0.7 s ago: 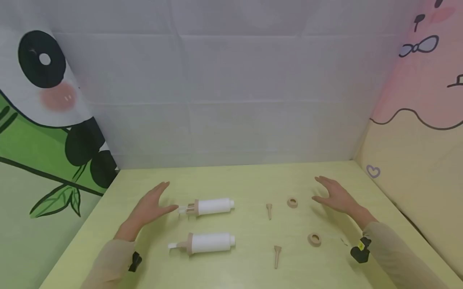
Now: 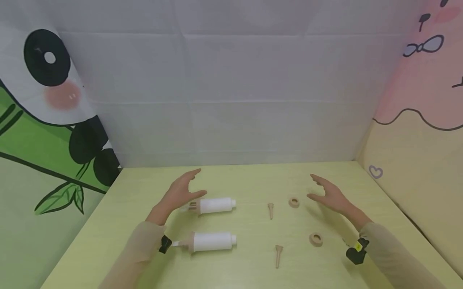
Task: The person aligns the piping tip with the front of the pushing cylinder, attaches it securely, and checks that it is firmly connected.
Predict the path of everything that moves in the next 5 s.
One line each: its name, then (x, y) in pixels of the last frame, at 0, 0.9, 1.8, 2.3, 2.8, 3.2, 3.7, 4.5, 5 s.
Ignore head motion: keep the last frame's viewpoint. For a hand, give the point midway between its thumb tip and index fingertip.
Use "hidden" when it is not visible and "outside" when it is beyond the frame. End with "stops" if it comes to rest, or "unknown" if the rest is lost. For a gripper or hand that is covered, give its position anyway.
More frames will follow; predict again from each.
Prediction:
left hand: (197, 180) (220, 180) (251, 182) (261, 193) (264, 199) (264, 203) stops
right hand: (303, 184) (294, 185) (292, 190) (290, 191) (289, 193) (289, 195) (287, 198) (285, 202) (285, 203)

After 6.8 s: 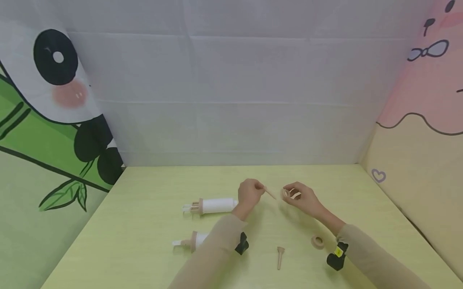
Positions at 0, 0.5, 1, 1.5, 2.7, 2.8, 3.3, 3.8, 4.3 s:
slender beige piping tip: (269, 193) (259, 189) (247, 188) (240, 192) (250, 193) (251, 193) (253, 194) stops
beige threaded collar ring: (284, 194) (274, 193) (262, 193) (253, 195) (248, 192) stops
left hand: (258, 189) (248, 185) (236, 184) (228, 190) (237, 196) stops
right hand: (276, 193) (266, 193) (256, 193) (247, 195) (241, 192) stops

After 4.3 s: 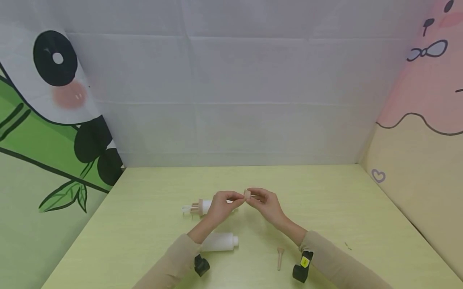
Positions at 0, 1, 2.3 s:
left hand: (239, 199) (212, 194) (197, 206)

